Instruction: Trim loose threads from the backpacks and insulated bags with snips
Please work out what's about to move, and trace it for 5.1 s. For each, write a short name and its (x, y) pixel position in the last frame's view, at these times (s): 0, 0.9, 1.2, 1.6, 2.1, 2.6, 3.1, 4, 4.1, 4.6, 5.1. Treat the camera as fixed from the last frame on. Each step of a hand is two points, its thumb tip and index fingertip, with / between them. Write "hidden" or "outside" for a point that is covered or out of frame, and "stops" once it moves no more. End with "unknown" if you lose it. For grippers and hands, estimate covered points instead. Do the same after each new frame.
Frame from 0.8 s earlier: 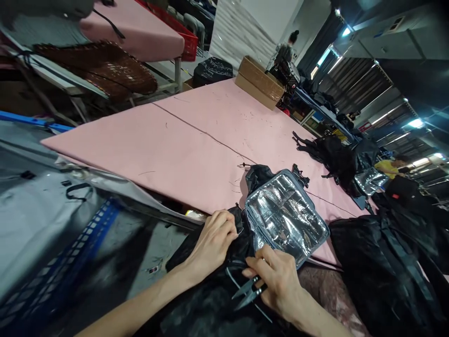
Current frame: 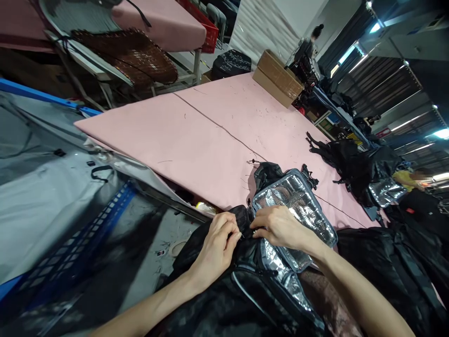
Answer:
black camouflage insulated bag with silver lining: (256, 260) (252, 265) (256, 275) (300, 316) (288, 317) (289, 325) (289, 326) (293, 312) (300, 303) (308, 286) (311, 301)
small black thread snips: (254, 231) (258, 238) (273, 267) (365, 319) (303, 296) (322, 317) (319, 308) (333, 322) (331, 321) (314, 311) (315, 319)
left hand: (238, 232)/(239, 240) (220, 207)/(221, 209) (236, 220)/(236, 220) (263, 331)/(285, 326) outside outside outside (300, 303)/(296, 302) (299, 298)/(294, 304) (293, 294)/(292, 305) (290, 298)/(286, 311)
right hand: (253, 233)/(252, 232) (258, 240)/(255, 235) (265, 277)/(261, 269) (361, 336)/(342, 311) (308, 299)/(299, 289) (323, 317)/(314, 304) (321, 310)/(312, 296) (329, 322)/(320, 316) (329, 321)/(319, 316) (321, 319)/(314, 315) (319, 320)/(312, 314)

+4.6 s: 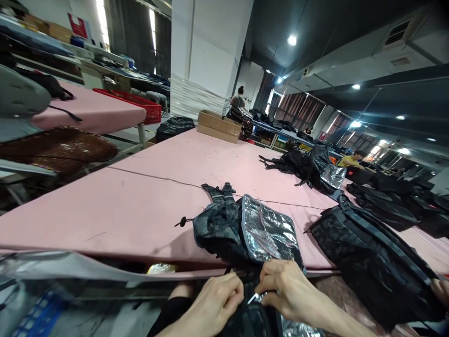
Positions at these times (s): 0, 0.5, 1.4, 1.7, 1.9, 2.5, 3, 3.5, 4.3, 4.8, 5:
black camouflage insulated bag with silver lining: (249, 276) (250, 287) (236, 307) (231, 300) (232, 302) (225, 294) (232, 289) (244, 280) (238, 289) stops
small black thread snips: (255, 296) (254, 301) (240, 289) (253, 263) (239, 281) (239, 248) (238, 270) (230, 257) (208, 282) (203, 282) (195, 279)
left hand: (236, 292)/(238, 304) (228, 295)/(228, 312) (219, 301)/(218, 320) outside outside outside/(217, 323) (199, 289)/(203, 276) (195, 247)/(196, 247) (191, 273)/(196, 271) (181, 273)/(180, 278) (180, 273)/(180, 278)
right hand: (262, 298)/(256, 299) (257, 300)/(252, 299) (243, 285)/(240, 286) (254, 265)/(248, 262) (239, 278)/(234, 276) (235, 256)/(233, 250) (230, 281)/(233, 272) (218, 263)/(228, 274) (192, 290)/(194, 282) (194, 289)/(204, 271) (198, 282)/(201, 275)

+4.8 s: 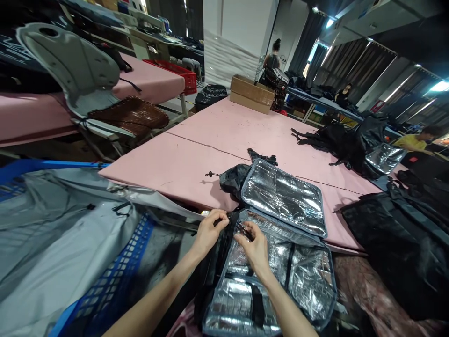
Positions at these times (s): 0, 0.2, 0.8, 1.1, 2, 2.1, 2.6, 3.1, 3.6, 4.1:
small black thread snips: (244, 231) (239, 227) (241, 223) (242, 225) (249, 240) (250, 240) (239, 257) (251, 259) (249, 251) (249, 252)
left hand: (228, 220)/(227, 224) (227, 220)/(227, 224) (228, 221)/(229, 224) (217, 227)/(224, 224) (227, 254)/(230, 258) (222, 255)/(226, 258) (218, 255)/(229, 254) (220, 256)/(226, 251) (226, 257)/(231, 254) (230, 256)/(231, 261)
right hand: (238, 234)/(244, 224) (241, 231)/(243, 226) (242, 227)/(241, 231) (244, 229)/(245, 231) (238, 248)/(245, 253) (237, 248)/(243, 253) (224, 265)/(236, 257) (235, 263)/(238, 264) stops

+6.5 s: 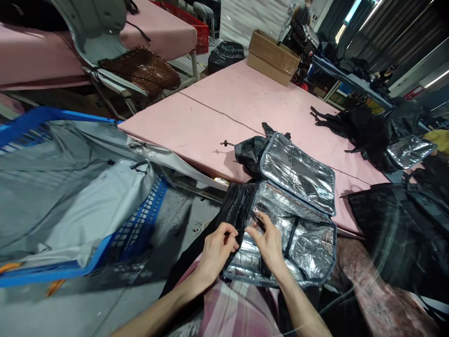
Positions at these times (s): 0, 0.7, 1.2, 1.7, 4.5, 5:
black camouflage insulated bag with silver lining: (285, 208) (284, 208) (283, 208) (285, 210) (276, 203) (269, 199)
small black thread snips: (258, 224) (250, 231) (254, 227) (259, 225) (305, 278) (262, 256)
left hand: (234, 234)/(235, 236) (235, 236)/(236, 238) (210, 237)/(215, 234) (206, 230)/(207, 236) (256, 256)/(255, 261) (255, 258)/(254, 258)
right hand: (249, 226)/(252, 221) (257, 234)/(255, 239) (243, 230)/(248, 229) (248, 228)/(251, 235) (299, 275)/(306, 266) (262, 261)/(262, 260)

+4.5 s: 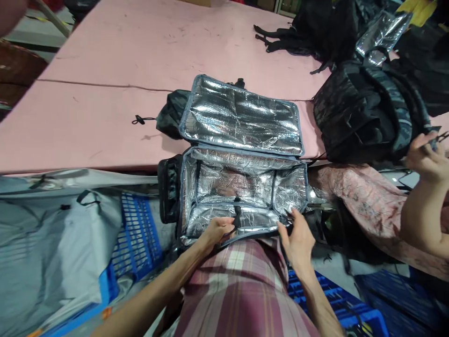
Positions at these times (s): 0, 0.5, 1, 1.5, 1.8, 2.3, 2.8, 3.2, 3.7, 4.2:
black camouflage insulated bag with silver lining: (239, 167) (231, 166) (228, 170) (236, 176) (238, 177) stops
small black thread snips: (288, 223) (243, 223) (306, 221) (302, 167) (289, 163) (268, 157) (259, 156) stops
left hand: (236, 226)/(239, 229) (236, 228)/(239, 227) (234, 229)/(238, 229) (224, 165)/(230, 159) (233, 151)/(234, 150) (238, 156)/(238, 158) (239, 151)/(238, 156) (238, 147)/(237, 154) (238, 147)/(237, 155) (234, 148)/(231, 155)
right hand: (281, 223)/(288, 212) (244, 227)/(244, 226) (300, 217)/(301, 223) (304, 169)/(296, 160) (294, 165)/(284, 158) (266, 158)/(266, 155) (257, 157)/(258, 158) (253, 156)/(254, 157) (253, 156)/(255, 158) (259, 157)/(257, 155)

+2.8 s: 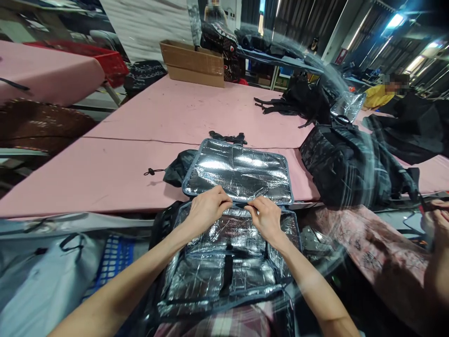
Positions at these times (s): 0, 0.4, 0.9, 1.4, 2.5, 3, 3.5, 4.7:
left hand: (231, 202)/(230, 205) (230, 198)/(228, 204) (230, 198)/(229, 205) (226, 199)/(224, 204) (230, 208)/(230, 212) (237, 209)/(237, 213) (240, 212)/(241, 217) (233, 211)/(233, 218)
right hand: (246, 206)/(248, 207) (243, 205)/(245, 206) (243, 206)/(245, 207) (249, 206)/(247, 204) (250, 201)/(249, 199) (254, 201)/(254, 198) (259, 206)/(255, 204) (254, 204)/(251, 203)

